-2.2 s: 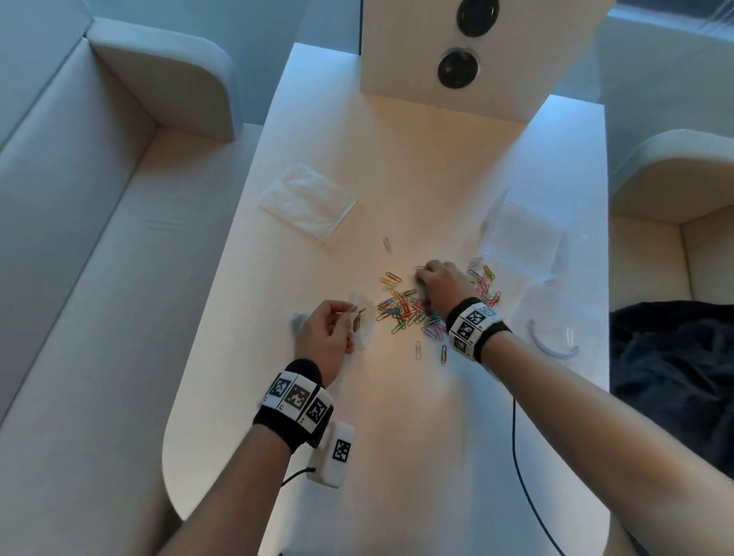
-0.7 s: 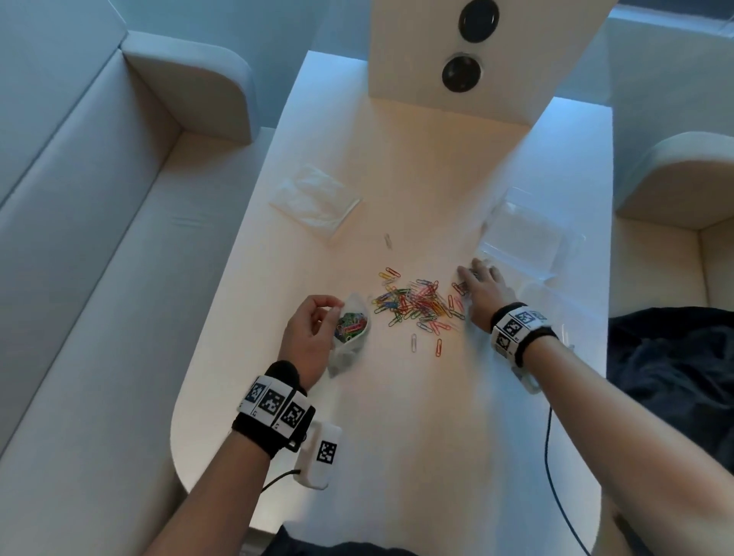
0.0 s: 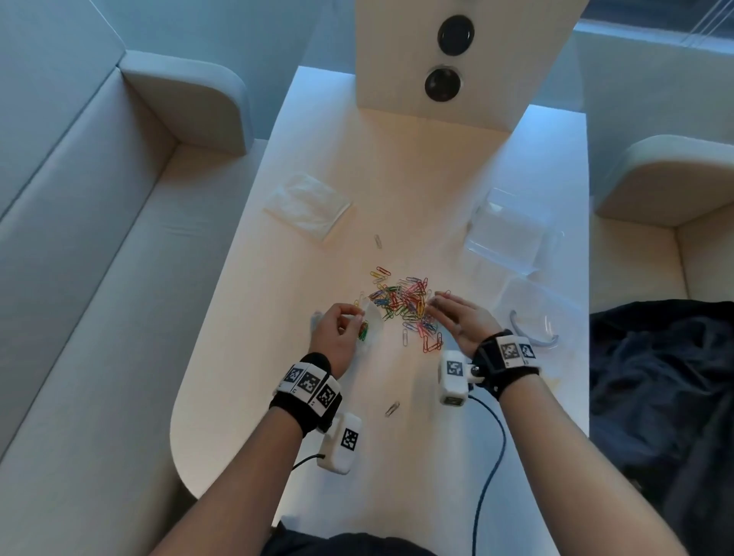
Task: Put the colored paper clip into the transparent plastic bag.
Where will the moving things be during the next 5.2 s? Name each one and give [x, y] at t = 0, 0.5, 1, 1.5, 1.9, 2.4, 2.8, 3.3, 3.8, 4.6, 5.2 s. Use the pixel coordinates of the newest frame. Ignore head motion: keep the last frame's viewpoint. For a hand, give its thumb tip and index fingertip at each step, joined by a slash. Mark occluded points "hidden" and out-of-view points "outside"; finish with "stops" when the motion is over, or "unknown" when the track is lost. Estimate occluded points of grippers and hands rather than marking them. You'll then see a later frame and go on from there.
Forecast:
small transparent zip bag: [366, 327] [362, 339] [322, 324] [308, 325] [330, 350] [342, 356] [347, 354] [335, 345] [336, 341] [354, 350] [351, 350]
bunch of colored paper clips: [408, 304] [403, 303] [389, 298] [397, 294] [405, 306] [393, 330] [394, 329] [394, 329] [416, 315] [400, 338] [409, 334]
left hand: [358, 314]/[361, 314] [357, 319]/[362, 318] [304, 305]/[309, 301] [291, 313]/[295, 310] [318, 340]/[322, 339] [334, 341]/[337, 340] [339, 338]/[341, 336] [325, 325]/[328, 324] [326, 328]/[328, 328] [345, 338]/[347, 336] [337, 340]/[341, 340]
right hand: [439, 300]/[434, 296] [368, 332]/[359, 329] [381, 239]/[383, 228] [357, 324]/[348, 293] [399, 324]/[389, 321] [393, 316]/[388, 306] [355, 334]/[344, 330] [397, 279]/[400, 271] [366, 315]/[364, 291] [385, 321]/[382, 312] [433, 320]/[416, 282]

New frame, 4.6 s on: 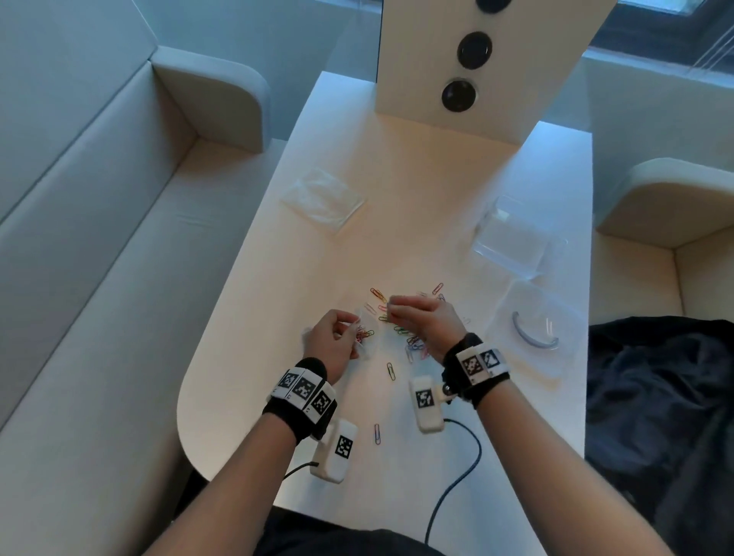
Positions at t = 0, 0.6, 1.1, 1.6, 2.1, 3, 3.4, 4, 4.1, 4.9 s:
small transparent zip bag: [364, 335] [361, 334] [366, 336] [376, 342] [379, 348] [354, 356] [361, 348] [372, 345] [373, 345] [360, 369]
bunch of colored paper clips: [409, 324] [415, 326] [413, 330] [417, 331] [411, 318] [404, 318] [417, 327] [408, 322] [410, 324] [422, 334]
left hand: [355, 323]/[358, 321] [349, 324]/[353, 323] [353, 328]/[357, 328] [368, 330]/[370, 329] [370, 335]/[376, 335] [342, 345]/[345, 344] [353, 339]/[355, 338] [362, 337]/[364, 336] stops
right hand: [395, 308]/[392, 300] [440, 313]/[425, 277] [441, 343]/[431, 331] [432, 322]/[430, 314] [393, 339]/[378, 330] [416, 348]/[411, 316] [441, 345]/[430, 333] [427, 339]/[417, 337] [433, 332]/[428, 329] [371, 337]/[369, 331]

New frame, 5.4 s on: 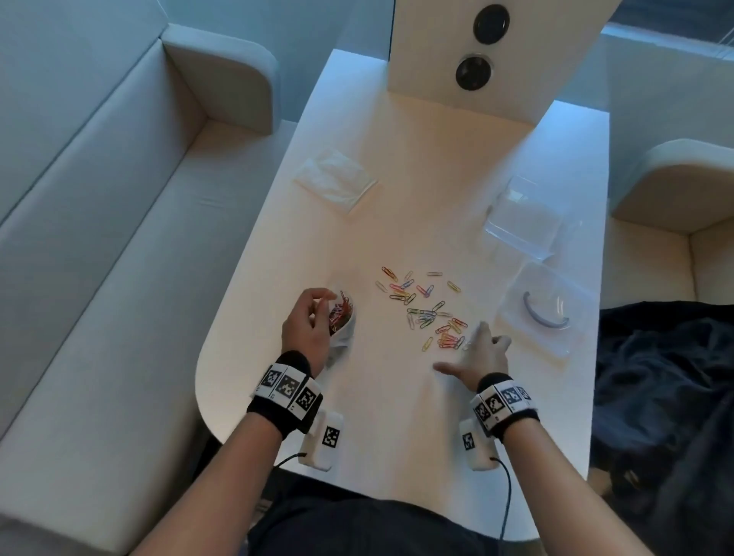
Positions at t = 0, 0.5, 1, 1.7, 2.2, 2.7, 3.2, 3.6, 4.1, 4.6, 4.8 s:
small transparent zip bag: [339, 323] [352, 311] [360, 308] [382, 301] [357, 308] [361, 310] [376, 316] [387, 317] [366, 314] [352, 316] [355, 319]
bunch of colored paper clips: [428, 313] [405, 292] [406, 297] [393, 297] [426, 297] [419, 307] [418, 318] [388, 302] [368, 306] [352, 311] [355, 316]
left hand: [324, 300]/[334, 297] [340, 297]/[348, 299] [353, 294]/[358, 296] [368, 288]/[377, 289] [343, 288]/[352, 289] [342, 297]/[352, 296] [360, 305]/[369, 305] [374, 298]/[383, 301] [349, 296]/[358, 295] [338, 300]/[344, 300] [340, 304]/[347, 304]
right hand: [431, 366]/[476, 329] [397, 307]/[414, 278] [431, 295]/[427, 291] [406, 286]/[389, 278] [389, 275]/[407, 255] [416, 327]/[398, 304] [429, 298]/[424, 298] [390, 295]/[387, 292] [414, 277]/[400, 269] [410, 343]/[397, 313] [435, 358]/[401, 327]

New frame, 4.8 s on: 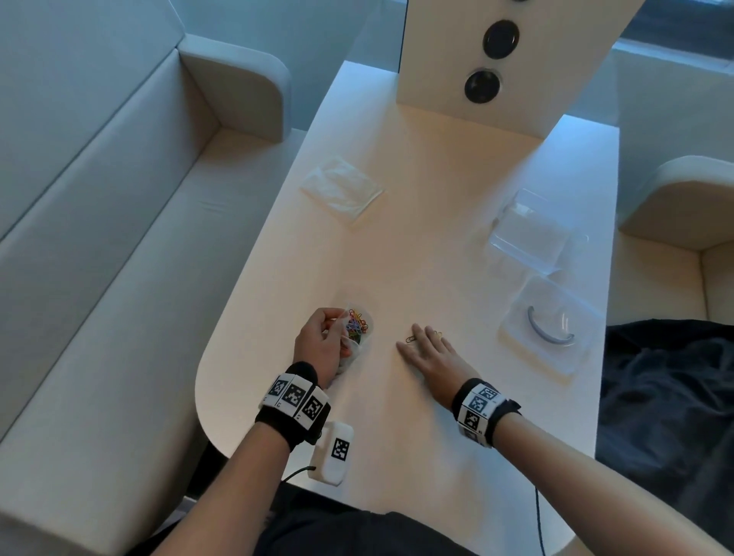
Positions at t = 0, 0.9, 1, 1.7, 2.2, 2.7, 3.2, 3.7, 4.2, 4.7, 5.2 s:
small transparent zip bag: [356, 330] [358, 335] [359, 332] [367, 324] [360, 336] [361, 349] [363, 340] [372, 332] [366, 340] [359, 356] [354, 359]
bunch of colored paper clips: [356, 327] [358, 334] [359, 331] [368, 319] [360, 332] [361, 347] [363, 338] [372, 328] [366, 338] [359, 354] [353, 358]
left hand: [340, 314]/[348, 315] [342, 321]/[350, 320] [346, 318]/[352, 318] [351, 309]/[361, 307] [342, 325]/[351, 322] [346, 341]/[354, 338] [349, 327]/[355, 325] [357, 316]/[364, 315] [349, 327]/[359, 325] [341, 347]/[351, 343] [337, 347]/[346, 344]
right hand: [436, 371]/[403, 338] [434, 304]/[429, 306] [429, 301]/[430, 297] [414, 296]/[409, 280] [448, 392]/[413, 366] [425, 363]/[419, 367] [413, 308]/[418, 306] [436, 305]/[430, 293] [390, 363]/[392, 336] [435, 396]/[418, 386] [415, 377]/[417, 383]

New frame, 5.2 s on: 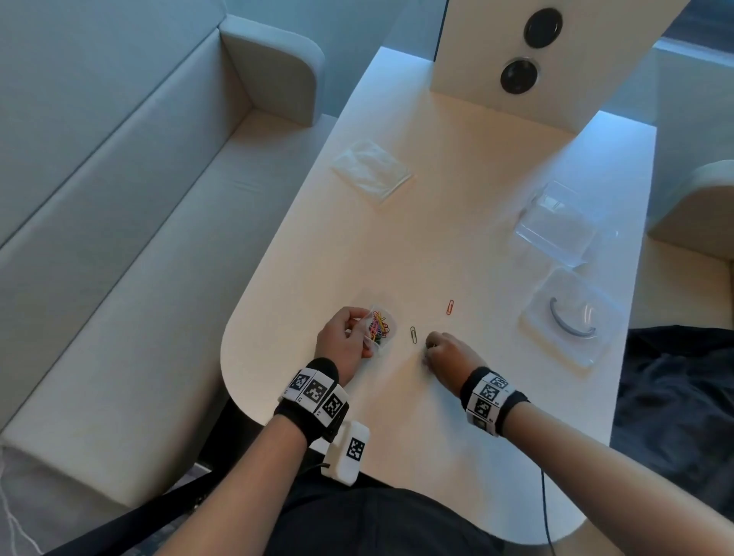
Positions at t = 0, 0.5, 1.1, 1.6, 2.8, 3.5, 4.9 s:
small transparent zip bag: [377, 330] [382, 323] [390, 321] [391, 318] [356, 320] [314, 332] [388, 329]
bunch of colored paper clips: [376, 329] [383, 322] [389, 318] [392, 315] [356, 309] [315, 326] [388, 329]
left hand: [362, 318]/[370, 315] [370, 311]/[377, 311] [380, 306]/[384, 308] [378, 305]/[384, 303] [329, 301]/[341, 295] [293, 323]/[306, 315] [381, 304]/[393, 299]
right hand: [433, 357]/[434, 364] [437, 341]/[437, 343] [455, 326]/[441, 321] [471, 306]/[466, 305] [408, 333]/[409, 336] [356, 321]/[357, 321] [412, 324]/[407, 320]

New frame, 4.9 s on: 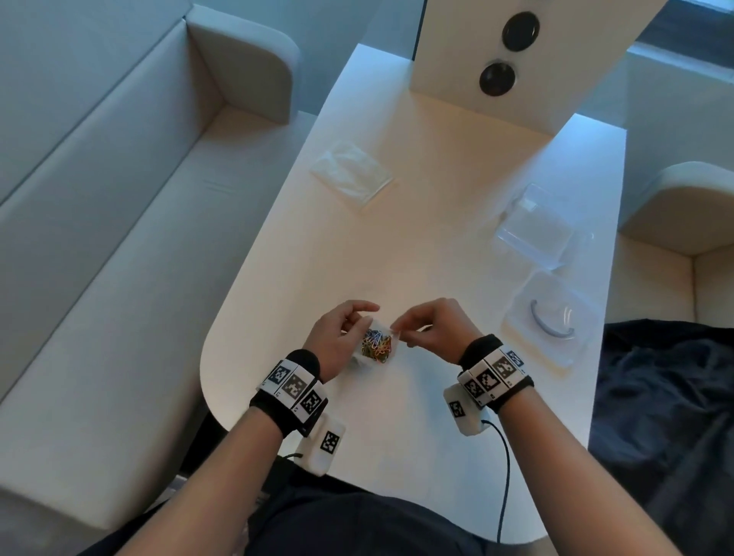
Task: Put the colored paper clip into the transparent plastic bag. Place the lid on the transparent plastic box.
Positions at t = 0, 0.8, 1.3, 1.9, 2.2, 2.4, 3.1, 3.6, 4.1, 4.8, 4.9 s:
small transparent zip bag: [376, 343] [407, 340] [402, 338] [363, 325] [342, 314] stops
bunch of colored paper clips: [376, 343] [407, 344] [402, 341] [362, 331] [340, 319] stops
flat stack of empty plastic bags: [351, 173] [351, 173] [351, 173] [351, 173] [351, 173] [351, 173] [366, 186] [445, 316] [454, 326] [466, 324] [466, 324]
transparent plastic box: [536, 229] [536, 229] [536, 229] [536, 229] [536, 229] [536, 229] [461, 241] [452, 322] [452, 331] stops
transparent lid with gray handle: [552, 318] [552, 318] [552, 318] [552, 318] [552, 318] [552, 318] [552, 318] [552, 318] [552, 318] [589, 300] [555, 286]
left hand: [368, 316]/[380, 310] [400, 317]/[399, 317] [385, 314]/[389, 313] [325, 295]/[329, 297] [318, 267]/[320, 267] [339, 232]/[337, 218] [363, 200]/[373, 193] [426, 340]/[446, 334] [437, 320]/[450, 317] [458, 306]/[461, 301] [459, 289]/[462, 282]
right hand: [400, 335]/[394, 331] [427, 317]/[414, 306] [395, 312]/[395, 312] [400, 306]/[397, 309] [391, 286]/[390, 285] [494, 244]/[500, 232] [482, 258]/[498, 248] [470, 360]/[486, 324] [500, 323]/[501, 313] [607, 312]/[619, 308] [581, 304]/[597, 295]

